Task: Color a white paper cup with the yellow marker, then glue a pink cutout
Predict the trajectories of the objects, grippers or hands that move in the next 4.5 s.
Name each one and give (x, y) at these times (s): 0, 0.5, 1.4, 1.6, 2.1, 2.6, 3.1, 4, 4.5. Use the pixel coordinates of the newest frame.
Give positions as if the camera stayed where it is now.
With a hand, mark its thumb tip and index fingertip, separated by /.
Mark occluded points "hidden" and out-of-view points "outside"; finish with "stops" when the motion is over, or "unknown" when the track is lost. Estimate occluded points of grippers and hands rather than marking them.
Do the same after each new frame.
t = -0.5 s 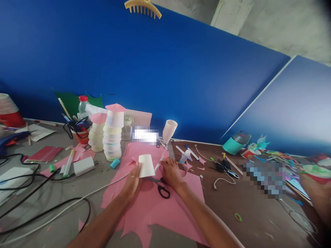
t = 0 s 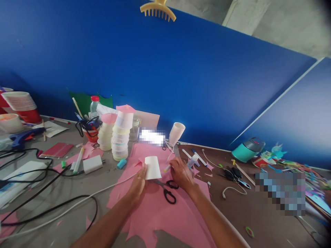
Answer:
yellow marker with white barrel: (170, 166) (177, 176) (178, 187) (178, 187) (176, 189) (178, 185) (180, 186) (182, 185) (179, 186)
left hand: (148, 162)/(154, 164) (153, 164)/(160, 162) (157, 168)/(159, 162) (157, 169)/(159, 162) (157, 169)/(160, 162) (156, 169)/(160, 163) (157, 168)/(160, 162) (157, 168)/(161, 166) (156, 167)/(160, 167)
right hand: (173, 166)/(170, 167) (176, 179)/(173, 178) (174, 187)/(168, 183) (174, 186)/(168, 182) (173, 188)/(168, 185) (175, 184)/(170, 181) (176, 185)/(171, 181) (178, 184)/(172, 182) (175, 185)/(170, 184)

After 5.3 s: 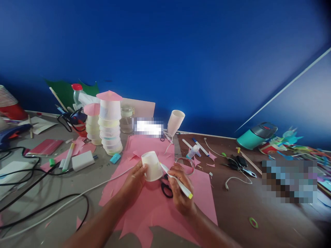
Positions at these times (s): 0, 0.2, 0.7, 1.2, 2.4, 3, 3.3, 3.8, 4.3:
yellow marker with white barrel: (176, 180) (176, 184) (178, 181) (176, 181) (175, 189) (178, 182) (176, 192) (179, 182) (178, 189)
right hand: (173, 178)/(167, 176) (173, 179)/(167, 179) (174, 180)/(169, 178) (173, 177)/(168, 177) (172, 184)/(166, 185) (176, 177)/(169, 178) (173, 186)/(167, 188) (178, 176)/(170, 178) (177, 182)/(169, 185)

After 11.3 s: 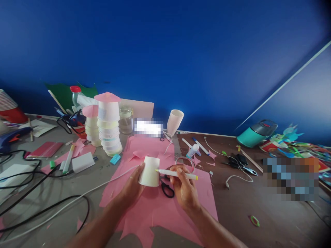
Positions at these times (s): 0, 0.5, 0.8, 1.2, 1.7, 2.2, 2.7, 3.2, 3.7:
yellow marker with white barrel: (177, 174) (176, 175) (177, 173) (177, 176) (176, 177) (177, 178) (178, 178) (176, 181) (176, 180)
right hand: (178, 167)/(171, 173) (178, 169)/(171, 174) (179, 167)/(172, 173) (178, 170)/(172, 174) (176, 170)/(169, 174) (177, 172)/(171, 175) (177, 174)/(171, 174) (173, 178)/(168, 179) (172, 177)/(167, 178)

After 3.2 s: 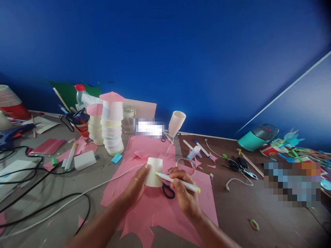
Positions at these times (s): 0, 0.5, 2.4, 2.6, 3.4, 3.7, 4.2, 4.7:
white paper cup: (154, 172) (154, 173) hidden (150, 168) (149, 168) (151, 169) stops
right hand: (175, 179)/(170, 179) (174, 177)/(169, 178) (178, 171)/(174, 174) (178, 172)/(173, 176) (179, 173)/(173, 176) (177, 173)/(171, 171) (174, 174)/(168, 173) (175, 175)/(168, 174)

